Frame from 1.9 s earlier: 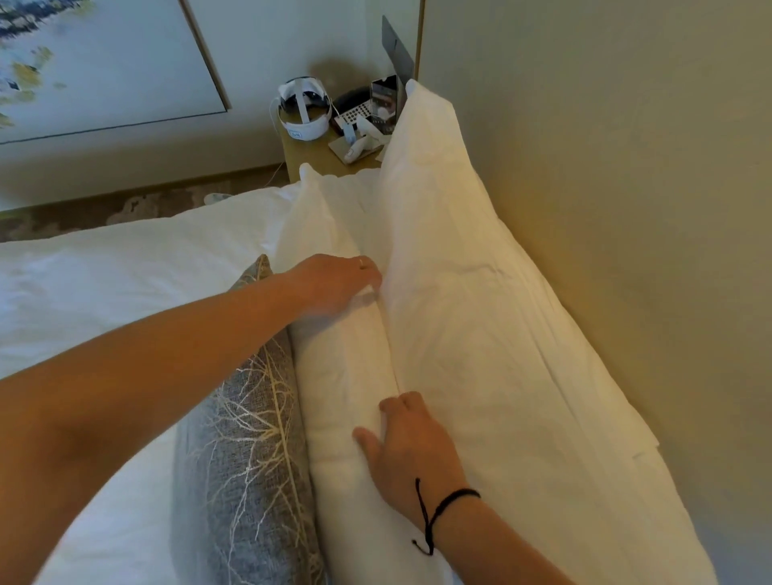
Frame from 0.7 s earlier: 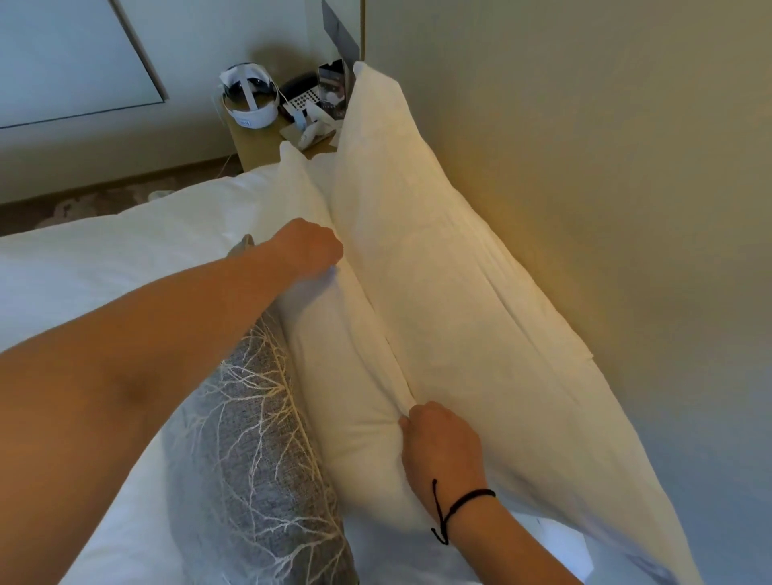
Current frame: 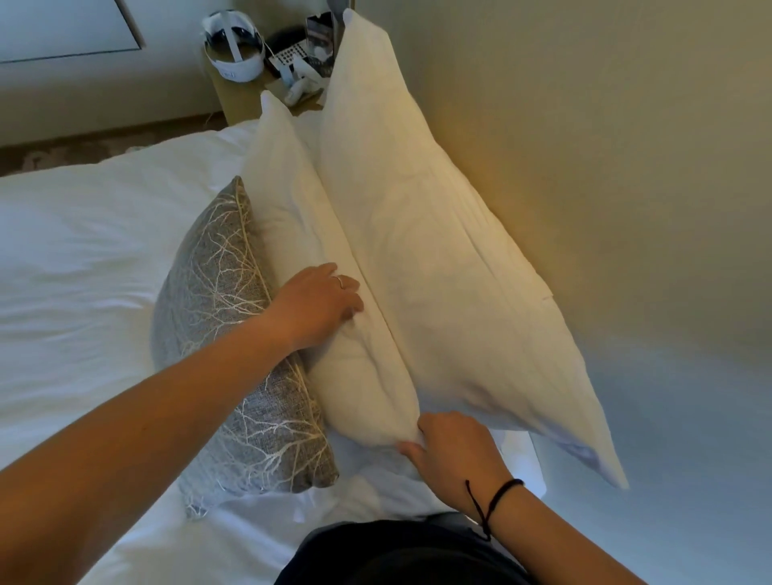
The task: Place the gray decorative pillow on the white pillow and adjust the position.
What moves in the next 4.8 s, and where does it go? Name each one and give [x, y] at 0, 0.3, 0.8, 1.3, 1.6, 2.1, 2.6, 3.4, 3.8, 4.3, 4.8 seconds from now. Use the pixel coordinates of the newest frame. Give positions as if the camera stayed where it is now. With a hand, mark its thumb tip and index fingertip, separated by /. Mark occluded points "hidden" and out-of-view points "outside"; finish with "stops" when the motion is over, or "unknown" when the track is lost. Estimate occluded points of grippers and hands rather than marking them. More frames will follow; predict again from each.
small white pillow: [332, 289] [339, 296] [297, 287] [297, 287] [297, 287] [297, 287] [365, 291] [391, 332] [386, 337] [386, 337] [409, 333]
large white pillow: [446, 271] [446, 271] [446, 271] [446, 271] [446, 271] [446, 271] [446, 271] [446, 271] [446, 271] [472, 280] [492, 295]
gray branch-patterned pillow: [229, 326] [229, 326] [218, 370] [211, 374] [265, 317] [258, 323] [260, 320] [299, 356] [320, 369] stops
left hand: [350, 308]/[358, 308] [356, 303]/[357, 304] [214, 339]/[194, 320] [195, 360]/[175, 355] [248, 303]/[237, 302] [256, 306]/[228, 300] [345, 338]/[264, 308] [343, 383]/[298, 314] [402, 415]/[342, 359] [387, 421]/[343, 373] [464, 448]/[452, 484]
right hand: [397, 437]/[428, 451] [419, 443]/[457, 452] [306, 383]/[305, 345] [254, 347]/[250, 341] [315, 293]/[319, 289] [294, 304]/[305, 296] [426, 427]/[435, 400] [476, 459]/[502, 492] [609, 453]/[626, 448] [629, 431]/[635, 454] [629, 438]/[653, 481]

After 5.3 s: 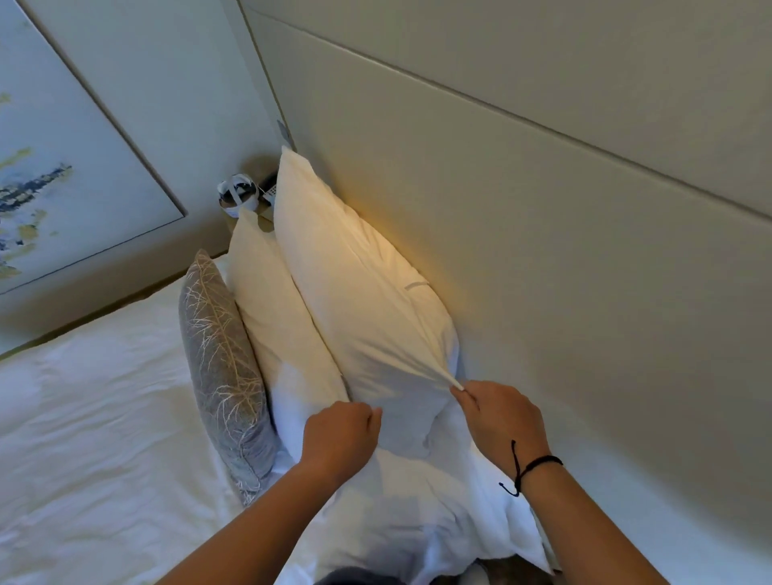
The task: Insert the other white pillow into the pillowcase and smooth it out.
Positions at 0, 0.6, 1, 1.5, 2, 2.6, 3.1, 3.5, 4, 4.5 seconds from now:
large white pillow: [368, 302] [420, 419] hidden hidden hidden hidden hidden hidden hidden hidden
left hand: [375, 407]/[353, 438] outside outside unknown
right hand: [459, 384]/[477, 417] outside unknown

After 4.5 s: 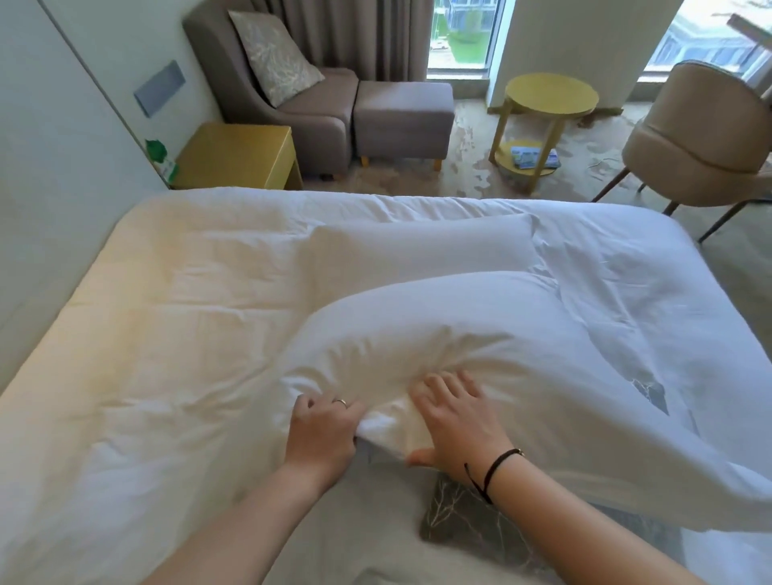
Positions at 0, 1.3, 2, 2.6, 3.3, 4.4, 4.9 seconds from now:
large white pillow: [464, 386] [285, 385] [283, 411] [223, 435] [65, 528] [56, 515] [52, 512]
left hand: [338, 451]/[350, 435] [210, 423]/[182, 414] [206, 491]/[193, 531] [5, 459]/outside outside outside outside
right hand: [406, 467]/[422, 395] [206, 329]/[168, 335] [249, 410]/[230, 413] [122, 365]/[113, 378] [1, 467]/outside outside/[29, 385] [31, 441]/[28, 389]

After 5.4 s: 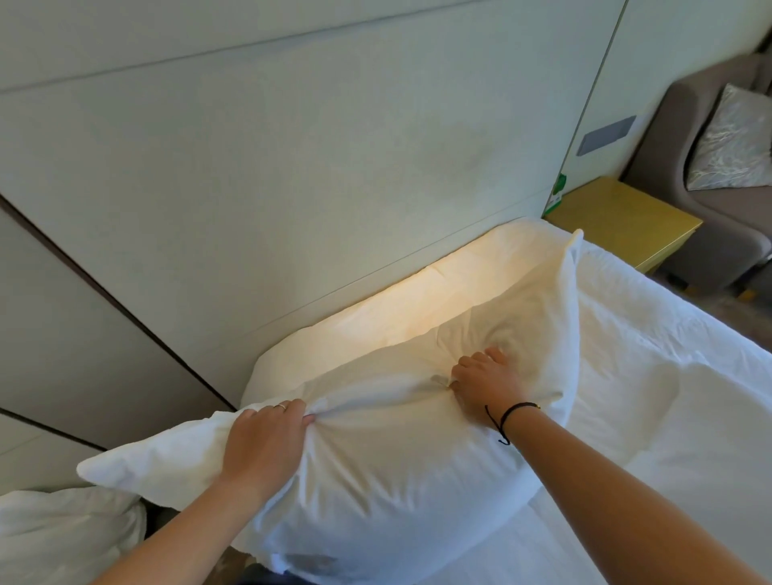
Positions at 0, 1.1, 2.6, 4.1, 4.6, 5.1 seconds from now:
large white pillow: [392, 440] [363, 244] [436, 287] stops
small white pillow: [712, 440] [712, 440] [712, 440] outside outside outside
left hand: [300, 429]/[291, 437] [338, 175]/[320, 194] [425, 314]/[431, 304] outside [555, 566]/[596, 564] [556, 578]/[633, 562]
right hand: [456, 378]/[457, 381] [484, 161]/[483, 171] [441, 342]/[485, 338] outside outside outside/[733, 581]

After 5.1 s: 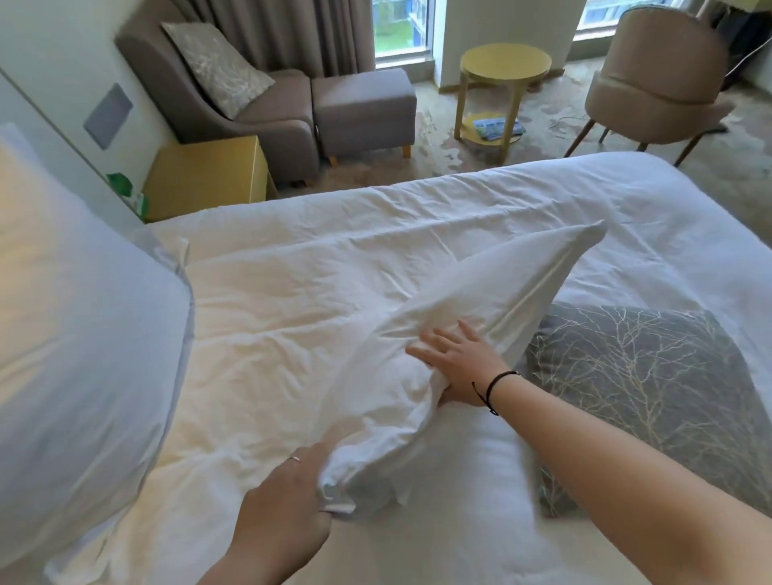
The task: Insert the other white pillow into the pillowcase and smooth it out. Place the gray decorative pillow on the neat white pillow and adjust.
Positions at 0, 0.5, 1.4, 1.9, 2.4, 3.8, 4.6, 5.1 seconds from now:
small white pillow: [434, 350] [440, 343] [403, 370] [244, 323] [198, 381] [223, 343] [193, 353] [193, 353]
left hand: [331, 501]/[348, 424] [362, 439]/[332, 391] [253, 400]/[253, 392] [9, 313]/[11, 274] [46, 513]/[37, 510] [79, 447]/[84, 455] [192, 480]/[166, 431] [344, 446]/[352, 440]
right hand: [435, 401]/[410, 344] [424, 400]/[397, 339] [417, 352]/[419, 354] [180, 273]/[193, 273] [54, 403]/[84, 384] [104, 310]/[110, 311] [260, 466]/[237, 439] [538, 465]/[569, 437]

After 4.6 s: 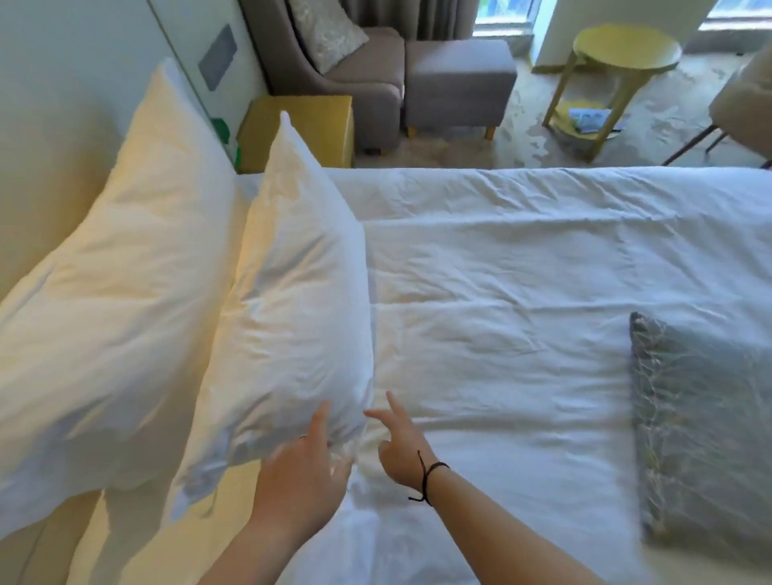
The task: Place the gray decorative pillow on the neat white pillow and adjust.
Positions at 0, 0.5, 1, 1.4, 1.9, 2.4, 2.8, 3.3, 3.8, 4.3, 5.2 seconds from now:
large white pillow: [121, 314] [121, 314] [121, 314] [121, 314] [121, 314] [121, 314] [121, 314] [121, 314] [121, 314] [121, 314] [150, 312]
small white pillow: [289, 308] [289, 308] [289, 308] [289, 308] [289, 308] [289, 308] [289, 308] [289, 308] [284, 334] [270, 296] [270, 296]
gray branch-patterned pillow: [712, 434] [712, 434] [765, 452] [752, 455] [500, 391] [472, 439] [433, 340] [371, 255] [369, 261] stops
left hand: [353, 451]/[324, 397] [486, 445]/[489, 439] [511, 473]/[519, 463] [528, 449]/[520, 449] [515, 406]/[497, 375] [455, 518]/[431, 453] [397, 415]/[367, 434] [333, 422]/[311, 386] [190, 488]/[172, 465] outside outside
right hand: [389, 443]/[365, 412] [656, 498]/[694, 477] [692, 513]/[701, 487] [685, 464]/[672, 439] [501, 468]/[486, 428] [509, 390]/[505, 363] [473, 232]/[459, 245] [329, 350]/[327, 301] [276, 346]/[279, 321] [209, 400]/[209, 362] outside/[84, 327]

